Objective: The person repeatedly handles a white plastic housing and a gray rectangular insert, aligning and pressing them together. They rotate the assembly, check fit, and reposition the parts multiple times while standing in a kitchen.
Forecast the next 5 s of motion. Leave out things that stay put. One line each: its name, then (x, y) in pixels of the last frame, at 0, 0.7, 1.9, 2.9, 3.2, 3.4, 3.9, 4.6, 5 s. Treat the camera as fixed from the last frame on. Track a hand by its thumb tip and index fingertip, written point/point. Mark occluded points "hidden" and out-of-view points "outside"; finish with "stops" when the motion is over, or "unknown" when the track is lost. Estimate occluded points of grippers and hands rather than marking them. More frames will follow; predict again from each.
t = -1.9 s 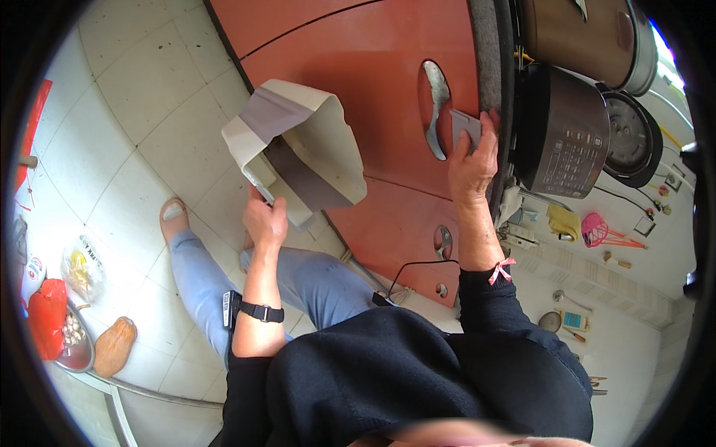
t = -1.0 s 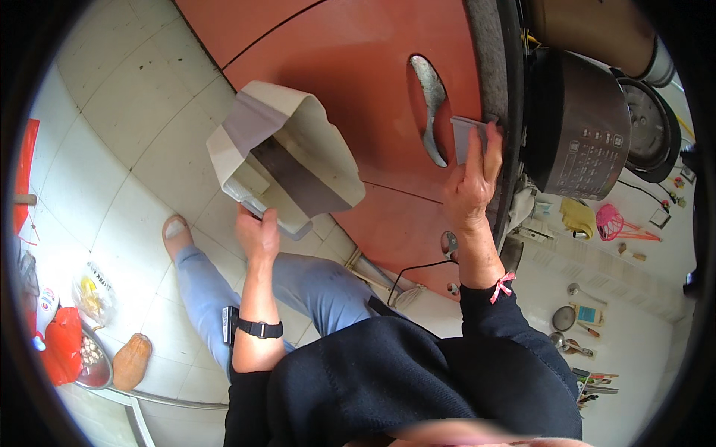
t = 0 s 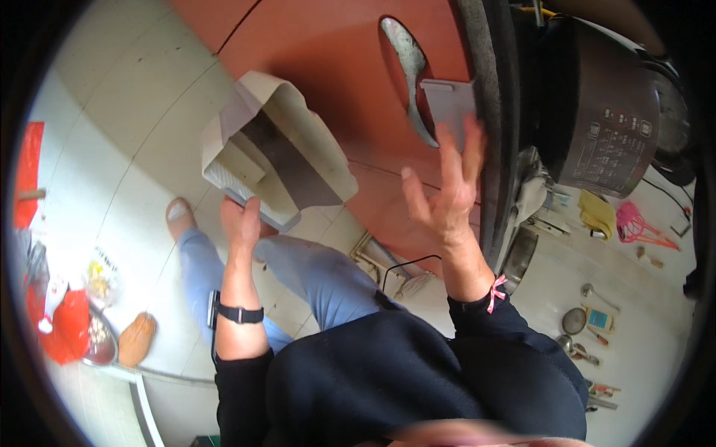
white and gray collapsible plastic bin: (274, 151) (308, 197) (347, 148) (356, 154) (345, 140) (348, 137) (358, 148) (350, 144) (336, 157)
gray rectangular mounting bracket: (450, 108) (473, 127) stops
left hand: (254, 197)/(249, 184) (268, 265)/(253, 238) (318, 206)/(311, 200) (330, 206)/(312, 196) (323, 197)/(297, 184) (325, 195)/(299, 183) (337, 199)/(326, 206) (331, 196)/(309, 188) (307, 210)/(299, 207)
right hand: (412, 171)/(441, 128) (401, 265)/(406, 232) (440, 175)/(426, 160) (449, 175)/(433, 162) (434, 172)/(402, 168) (414, 177)/(397, 171) (422, 202)/(408, 192) (398, 200)/(386, 187) (406, 204)/(399, 185)

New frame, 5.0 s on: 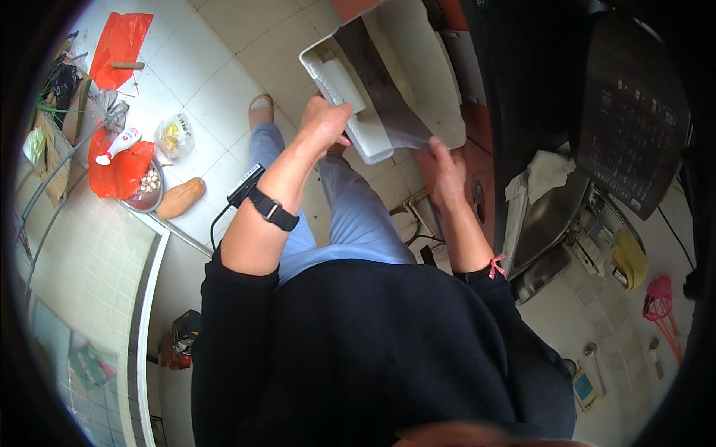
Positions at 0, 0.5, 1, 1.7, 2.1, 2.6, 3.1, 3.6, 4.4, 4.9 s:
white and gray collapsible plastic bin: (386, 80) (350, 81) (344, 86) (336, 93) (334, 93) (350, 92) (397, 88) (405, 87) (411, 88) (413, 85)
left hand: (348, 108)/(347, 108) (315, 115)/(312, 102) (307, 127)/(309, 113) (298, 131)/(303, 120) (300, 132)/(304, 124) (312, 130)/(314, 118) (358, 118)/(365, 116) (368, 110)/(367, 113) (373, 29)/(359, 19) (386, 20)/(371, 24)
right hand: (435, 138)/(439, 125) (471, 100)/(460, 99) (470, 103)/(464, 99) (448, 126)/(480, 107) (445, 123)/(475, 100) (444, 134)/(463, 113) (455, 152)/(474, 127) (454, 147)/(446, 143) (432, 154)/(427, 151) (431, 152)/(426, 144)

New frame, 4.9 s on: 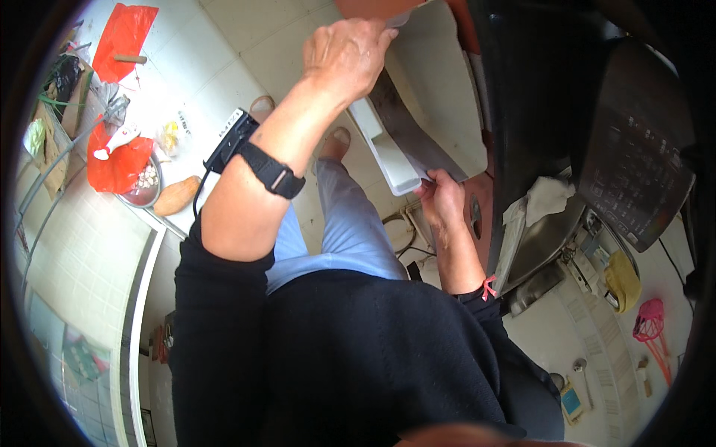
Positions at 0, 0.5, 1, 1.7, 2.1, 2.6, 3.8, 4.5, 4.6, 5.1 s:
white and gray collapsible plastic bin: (416, 101) (384, 92) (323, 99) (324, 101) (322, 108) (344, 132) (391, 168) (395, 114) (406, 115) (412, 112)
left hand: (393, 33)/(377, 35) (389, 51)/(382, 49) (317, 103)/(297, 83) (301, 120)/(290, 104) (295, 142)/(300, 109) (285, 119)/(283, 103) (384, 134)/(398, 122) (390, 41)/(378, 34) (400, 35)/(388, 31) (401, 30)/(387, 29)
right hand: (431, 168)/(426, 160) (432, 161)/(434, 149) (370, 131)/(390, 122) (327, 109)/(335, 107) (340, 111)/(349, 115) (399, 166)/(410, 148) (428, 189)/(435, 177) (449, 159)/(451, 152) (460, 161)/(464, 154) (470, 152)/(480, 146)

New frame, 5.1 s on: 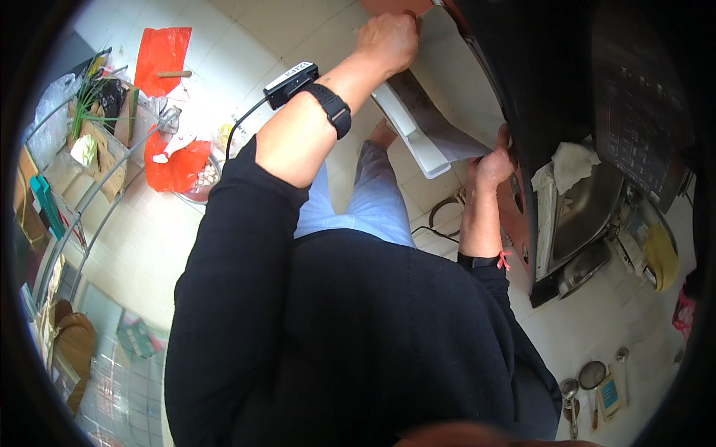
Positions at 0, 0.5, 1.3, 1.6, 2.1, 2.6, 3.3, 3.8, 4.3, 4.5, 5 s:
white and gray collapsible plastic bin: (442, 95) (444, 97) (445, 93) (449, 96) (443, 92) (375, 95) (356, 96) (349, 98) (345, 92) (335, 91) (325, 99)
left hand: (417, 25)/(406, 26) (416, 24)/(410, 29) (407, 39)/(412, 33) (414, 29)/(415, 29) (413, 34)/(417, 27) (356, 66)/(362, 45) (331, 81)/(329, 61) (326, 87)/(324, 68) (319, 82)/(317, 61) (307, 93)/(301, 73) (297, 102)/(291, 80)
right hand: (500, 127)/(510, 121) (502, 130)/(508, 122) (502, 128)/(509, 120) (506, 132)/(512, 123) (501, 128)/(508, 119) (501, 104)/(484, 95) (504, 83)/(493, 77) (501, 78)/(487, 72) (529, 77)/(494, 55) (533, 76)/(498, 51) (532, 80)/(499, 51)

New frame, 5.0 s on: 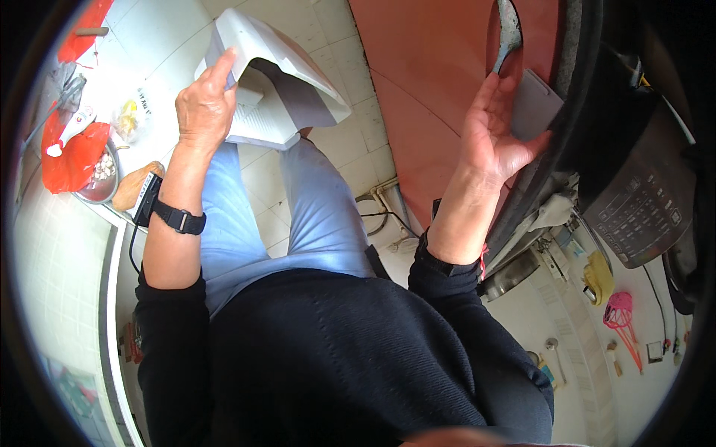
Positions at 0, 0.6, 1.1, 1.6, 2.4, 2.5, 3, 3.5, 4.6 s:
white and gray collapsible plastic bin: (274, 80) (295, 68) (288, 68) (273, 56) (280, 61) (282, 60) (285, 64) (286, 56) (300, 59)
gray rectangular mounting bracket: (535, 106) (529, 98) (527, 97) (527, 104) (527, 104) (527, 104) (529, 108) (527, 112) (511, 101)
left hand: (231, 80)/(233, 46) (252, 71)/(259, 35) (235, 73)/(245, 37) (233, 70)/(254, 37) (251, 64)/(262, 40) (252, 64)/(262, 39) (252, 66)/(261, 42) (255, 60)/(265, 34) (268, 57)/(274, 34)
right hand: (555, 133)/(524, 86) (551, 125)/(513, 84) (543, 123)/(499, 85) (441, 118)/(439, 103) (486, 151)/(523, 150) (486, 149)/(521, 148) (503, 152)/(522, 150) (522, 149)/(515, 150) (484, 141)/(506, 145)

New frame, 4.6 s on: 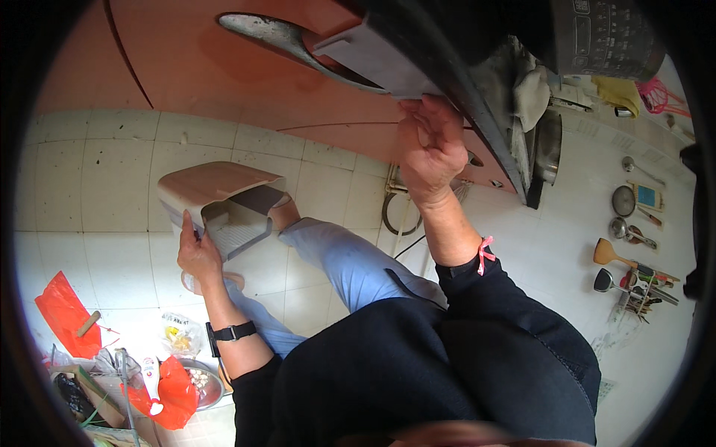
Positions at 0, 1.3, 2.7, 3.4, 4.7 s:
white and gray collapsible plastic bin: (222, 203) (219, 207) (306, 314) (345, 266) (353, 138)
gray rectangular mounting bracket: (375, 61) (387, 75) (387, 75) (387, 75) hidden
left hand: (203, 230)/(186, 213) (195, 229)/(181, 215) (282, 406)/(239, 445) (327, 261)/(309, 253) (300, 46)/(256, 30)
right hand: (402, 117)/(422, 96) (324, 150)/(324, 113) (386, 266)/(383, 230) (390, 224)/(372, 206) (402, 153)/(392, 157)

